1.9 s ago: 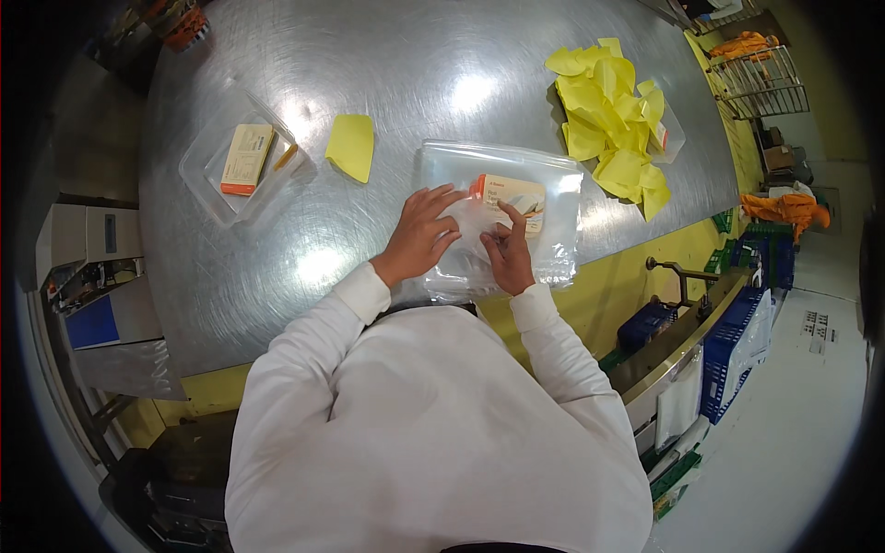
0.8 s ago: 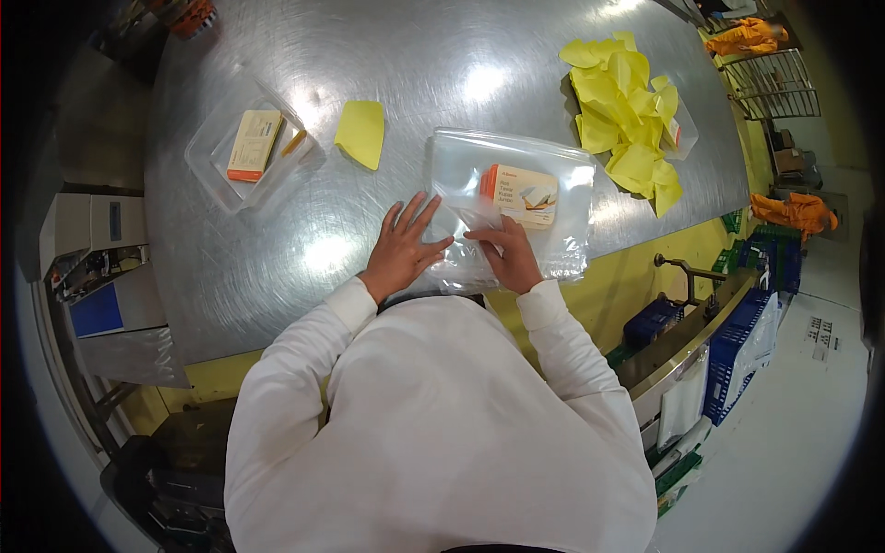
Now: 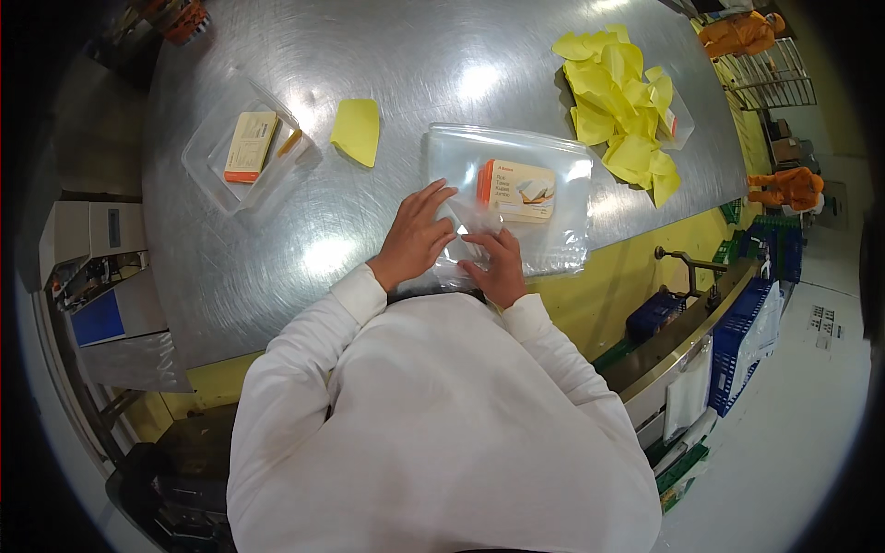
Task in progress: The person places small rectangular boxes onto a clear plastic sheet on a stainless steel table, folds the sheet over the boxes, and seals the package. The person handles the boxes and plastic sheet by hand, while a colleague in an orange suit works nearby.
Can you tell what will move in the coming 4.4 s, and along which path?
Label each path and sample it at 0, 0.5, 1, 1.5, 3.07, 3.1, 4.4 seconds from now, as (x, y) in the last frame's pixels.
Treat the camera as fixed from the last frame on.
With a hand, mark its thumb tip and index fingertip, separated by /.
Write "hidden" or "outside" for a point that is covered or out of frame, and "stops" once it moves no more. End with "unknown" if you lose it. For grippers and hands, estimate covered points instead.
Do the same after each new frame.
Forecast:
right hand: (464, 266)/(466, 239) (468, 260)/(467, 242) (486, 238)/(487, 238) (478, 248)/(482, 238) (481, 242)/(486, 240) (482, 239)/(486, 239) (470, 256)/(473, 245)

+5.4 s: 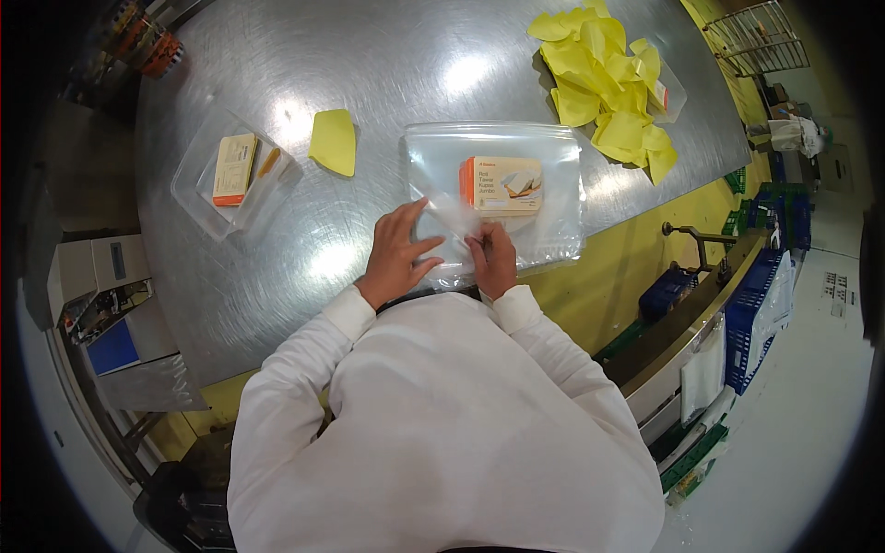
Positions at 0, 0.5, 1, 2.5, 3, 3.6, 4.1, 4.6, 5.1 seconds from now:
left hand: (436, 259)/(440, 246) (442, 247)/(441, 247) (433, 254)/(436, 237) (439, 261)/(446, 243) (451, 250)/(446, 247) (439, 256)/(445, 249) (441, 240)/(436, 235) (439, 257)/(443, 250) (435, 244)/(429, 235)
right hand: (468, 242)/(477, 239) (466, 251)/(462, 244) (464, 247)/(472, 243) (476, 241)/(481, 237) (476, 246)/(476, 239) (475, 245)/(477, 247) (463, 261)/(467, 246) (462, 257)/(466, 247) (470, 244)/(477, 241)

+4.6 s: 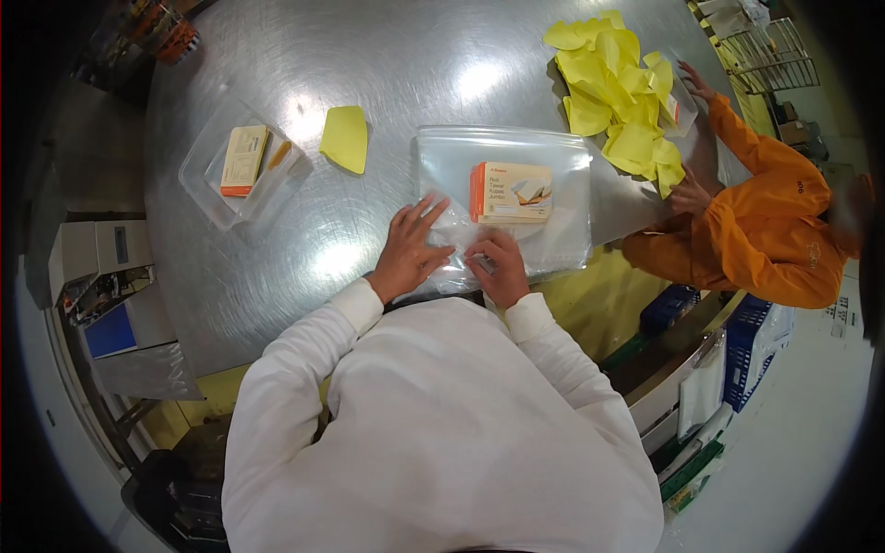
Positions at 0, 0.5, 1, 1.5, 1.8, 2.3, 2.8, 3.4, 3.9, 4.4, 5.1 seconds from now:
left hand: (445, 260)/(450, 253) (442, 247)/(437, 238) (454, 248)/(453, 244) (445, 267)/(452, 254) (453, 254)/(450, 252) (444, 268)/(451, 255) (449, 241)/(445, 238) (444, 257)/(442, 254) (442, 263)/(448, 251) (443, 261)/(448, 244) (443, 243)/(440, 236)
right hand: (468, 261)/(473, 251) (477, 249)/(484, 246) (473, 257)/(474, 251) (480, 245)/(482, 245) (477, 248)/(481, 247) (480, 245)/(486, 246) (469, 258)/(472, 246) (477, 252)/(478, 245) (471, 263)/(472, 248) (476, 250)/(486, 246) (470, 257)/(475, 252)

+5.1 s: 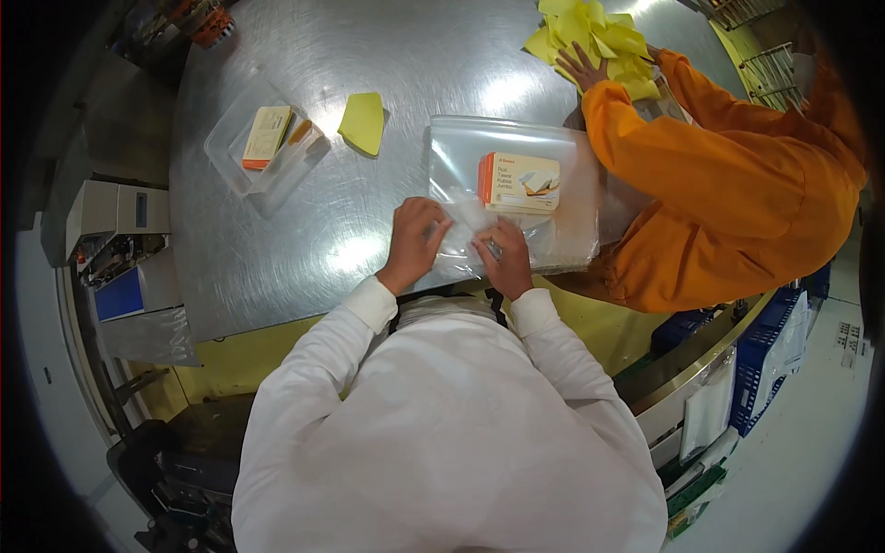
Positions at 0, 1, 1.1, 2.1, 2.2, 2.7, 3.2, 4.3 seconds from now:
left hand: (449, 227)/(446, 220) (440, 248)/(451, 228) (441, 246)/(451, 231) (454, 246)/(457, 239) (458, 241)/(458, 235) (450, 249)/(456, 238) stops

